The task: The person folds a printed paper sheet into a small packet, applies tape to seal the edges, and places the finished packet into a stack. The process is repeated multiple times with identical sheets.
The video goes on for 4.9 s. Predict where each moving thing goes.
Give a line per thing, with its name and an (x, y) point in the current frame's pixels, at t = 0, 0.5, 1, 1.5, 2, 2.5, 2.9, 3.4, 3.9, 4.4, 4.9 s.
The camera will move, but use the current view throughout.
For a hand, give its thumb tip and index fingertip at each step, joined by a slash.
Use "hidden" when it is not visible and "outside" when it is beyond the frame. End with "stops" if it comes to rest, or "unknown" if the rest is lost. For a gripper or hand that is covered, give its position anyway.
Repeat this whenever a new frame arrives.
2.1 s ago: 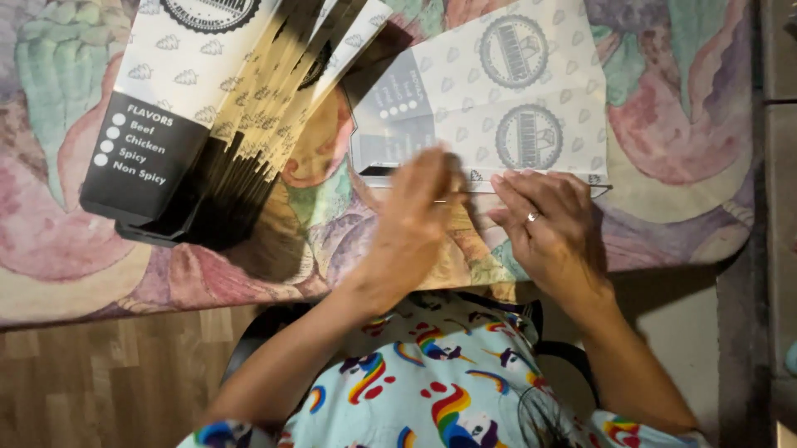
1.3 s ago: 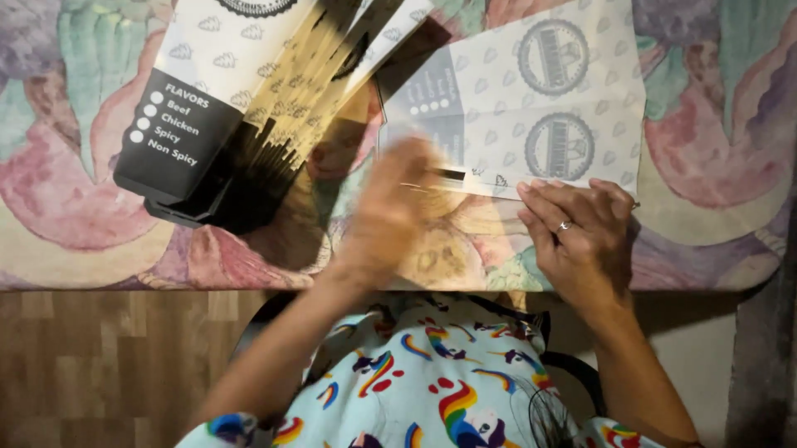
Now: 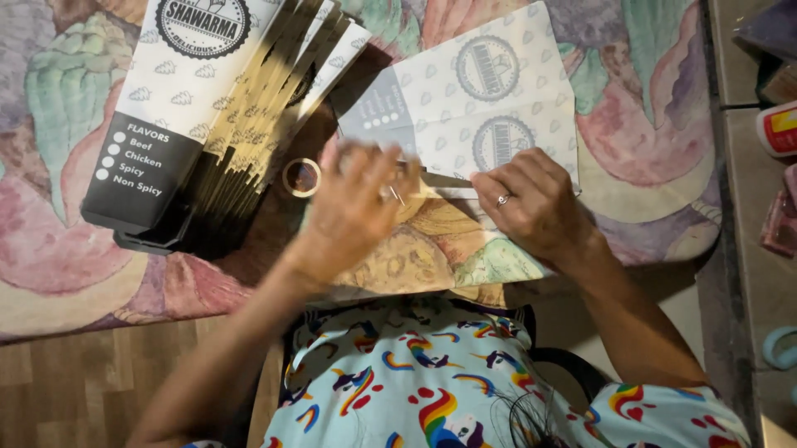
printed shawarma wrapper sheet: (463, 112) (473, 92) (486, 75) (480, 78) (477, 81) (488, 103) (484, 114) (486, 118) stops
left hand: (390, 172)/(413, 161) (435, 220)/(423, 192) (451, 175)/(434, 152) (453, 173)/(434, 133) (448, 172)/(428, 142) (446, 180)/(431, 150) (427, 165)/(427, 162) (416, 129)/(419, 138) (411, 120)/(410, 138) (411, 124)/(410, 143) (427, 125)/(429, 142)
right hand: (475, 176)/(477, 181) (483, 158)/(495, 174) (487, 140)/(502, 158) (482, 19)/(475, 2) (475, 14)/(483, 13) (471, 117)/(483, 117) (462, 139)/(474, 138) (465, 144)/(475, 144) (534, 172)/(533, 172) (542, 170)/(542, 171) (554, 178)/(551, 183)

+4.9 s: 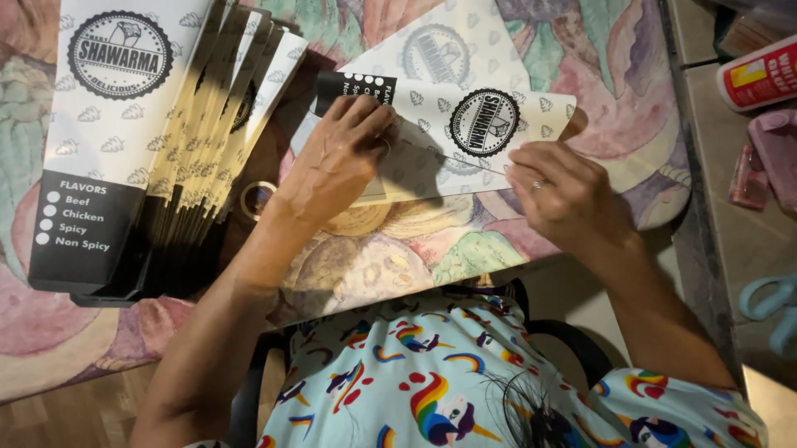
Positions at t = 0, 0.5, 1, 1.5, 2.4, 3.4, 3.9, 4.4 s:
small tape roll: (259, 200) (259, 200) (259, 200) (259, 200) (259, 200) (426, 99) (449, 89) (333, 92)
left hand: (380, 133)/(384, 149) (395, 137)/(392, 148) (389, 135)/(391, 150) (408, 144)/(406, 151) (467, 233)/(450, 144) (467, 250)/(451, 146) (468, 253)/(454, 148) (466, 252)/(448, 160)
right hand: (516, 169)/(513, 174) (527, 174)/(523, 175) (525, 176)/(526, 174) (527, 176)/(520, 173) (542, 198)/(506, 178) (417, 116)/(408, 90) (433, 106)/(428, 86) (327, 110)/(311, 88)

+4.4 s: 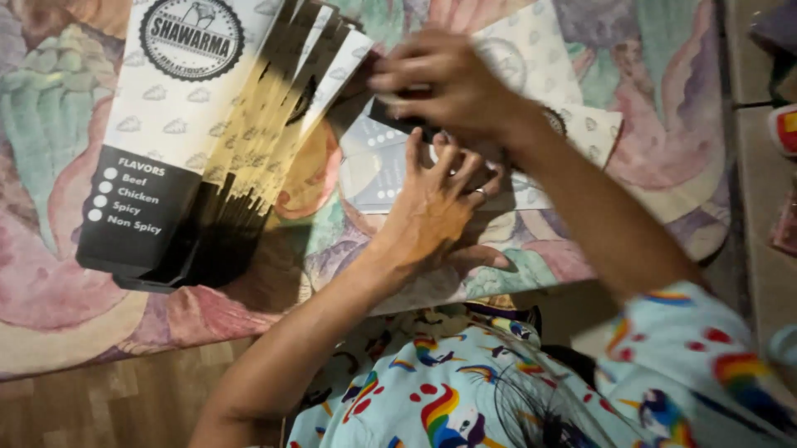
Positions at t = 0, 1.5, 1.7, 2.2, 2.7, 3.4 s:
small tape roll: (391, 92) (652, 113) (551, 117) (549, 115) (459, 102) (657, 127)
left hand: (509, 267)/(498, 172) (513, 258)/(510, 157) (512, 259)/(510, 156) (510, 261)/(511, 157) (516, 264)/(508, 158) (482, 162)/(496, 161)
right hand: (384, 110)/(373, 86) (638, 128)/(652, 100) (539, 119)/(543, 108) (539, 135)/(537, 109) (457, 108)/(444, 88) (639, 136)/(670, 105)

